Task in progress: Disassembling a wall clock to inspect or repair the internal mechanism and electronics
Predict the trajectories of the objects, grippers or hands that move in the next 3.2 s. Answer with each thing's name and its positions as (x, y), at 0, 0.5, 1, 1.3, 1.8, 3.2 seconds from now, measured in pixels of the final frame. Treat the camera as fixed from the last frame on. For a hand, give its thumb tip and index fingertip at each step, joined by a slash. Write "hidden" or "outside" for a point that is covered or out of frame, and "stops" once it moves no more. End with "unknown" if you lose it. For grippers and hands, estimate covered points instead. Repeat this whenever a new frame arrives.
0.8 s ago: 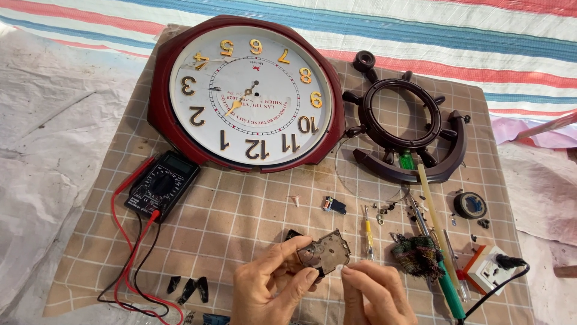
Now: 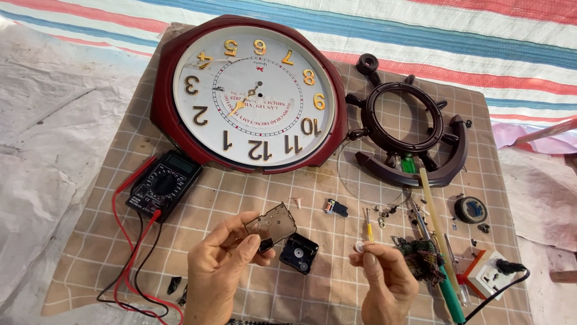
translucent clock movement cover: (270, 226) (296, 242) (304, 246) (305, 247) (304, 249) (307, 254)
small white plastic gear: (360, 246) (336, 255) (316, 254) (314, 254) (319, 256) hidden
left hand: (257, 239)/(259, 215) (286, 255)/(288, 231) (296, 261)/(294, 235) (298, 263)/(296, 238) (292, 257)/(297, 240) (301, 275)/(303, 246)
right hand: (368, 255)/(367, 247) (336, 263)/(343, 249) (321, 257)/(323, 254) (321, 254)/(322, 249) (340, 263)/(339, 256) (327, 267)/(325, 262)

